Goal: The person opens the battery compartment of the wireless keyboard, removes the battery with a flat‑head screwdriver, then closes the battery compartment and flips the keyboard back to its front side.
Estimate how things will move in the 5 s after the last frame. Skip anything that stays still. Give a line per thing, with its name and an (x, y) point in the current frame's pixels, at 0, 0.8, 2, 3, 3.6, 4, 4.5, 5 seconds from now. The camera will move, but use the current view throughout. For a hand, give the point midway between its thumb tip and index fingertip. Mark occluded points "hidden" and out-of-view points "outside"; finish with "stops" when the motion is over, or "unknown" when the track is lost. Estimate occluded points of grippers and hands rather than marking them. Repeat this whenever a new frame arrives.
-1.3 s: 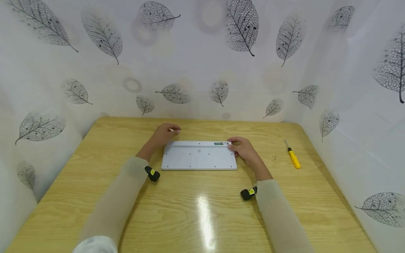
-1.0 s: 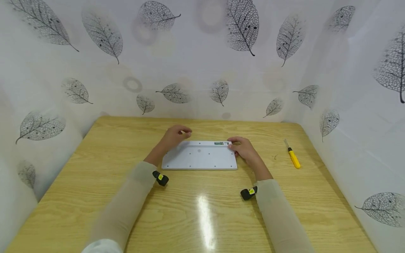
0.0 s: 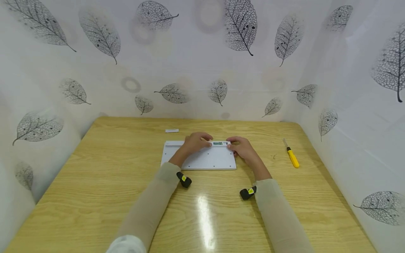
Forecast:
yellow-handled screwdriver: (291, 155) (291, 155) (291, 154) (293, 152) (287, 148) (280, 143) (266, 139) (251, 135)
right hand: (227, 143) (241, 138) (291, 155) (298, 154) (295, 143) (289, 134) (273, 129) (258, 125)

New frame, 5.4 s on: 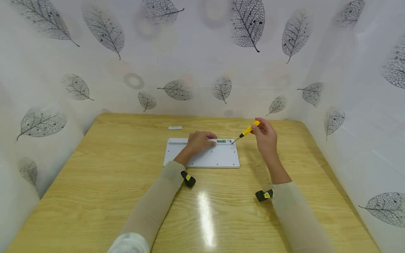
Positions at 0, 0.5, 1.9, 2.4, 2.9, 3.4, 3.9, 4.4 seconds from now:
yellow-handled screwdriver: (247, 131) (241, 130) (231, 129) (237, 129) (243, 134) (244, 138) stops
right hand: (254, 122) (248, 121) (232, 119) (241, 120) (252, 127) (255, 133) stops

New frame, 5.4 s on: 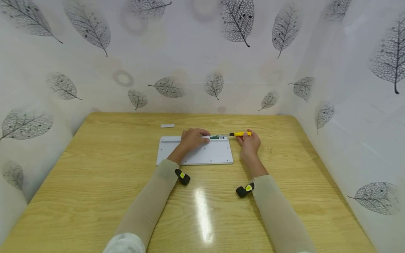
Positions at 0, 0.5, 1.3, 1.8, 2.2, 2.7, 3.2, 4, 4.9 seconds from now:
yellow-handled screwdriver: (237, 134) (237, 135) (237, 130) (236, 132) (238, 139) (237, 147) (246, 145) (273, 150) (281, 152)
right hand: (247, 131) (247, 131) (246, 122) (242, 127) (243, 139) (240, 149) (249, 148) (275, 153) (282, 155)

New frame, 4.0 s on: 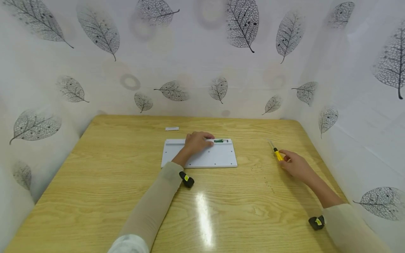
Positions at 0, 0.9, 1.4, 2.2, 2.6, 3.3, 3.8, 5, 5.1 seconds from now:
yellow-handled screwdriver: (277, 153) (285, 156) stops
right hand: (279, 157) (286, 159) (288, 157) (260, 139) (244, 138) (231, 139) (228, 140) stops

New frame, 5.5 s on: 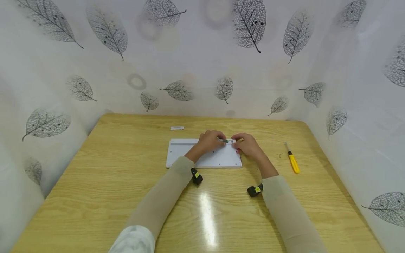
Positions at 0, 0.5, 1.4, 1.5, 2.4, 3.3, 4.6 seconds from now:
green battery: (223, 141) (222, 140) (212, 131) (209, 131) (196, 131) stops
left hand: (226, 142) (226, 141) (214, 133) (212, 133) (197, 133) (198, 131) (178, 127)

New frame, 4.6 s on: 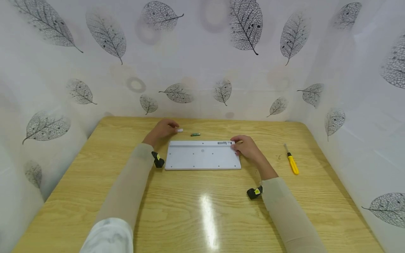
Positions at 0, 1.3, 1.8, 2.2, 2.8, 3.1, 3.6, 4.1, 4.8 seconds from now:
small white battery cover: (178, 130) (177, 130) (181, 131) (194, 133) (212, 136) (217, 138) (224, 140) (226, 140) (227, 142)
left hand: (177, 129) (176, 129) (180, 130) (192, 132) (210, 135) (216, 137) (222, 138) (225, 139) (226, 140)

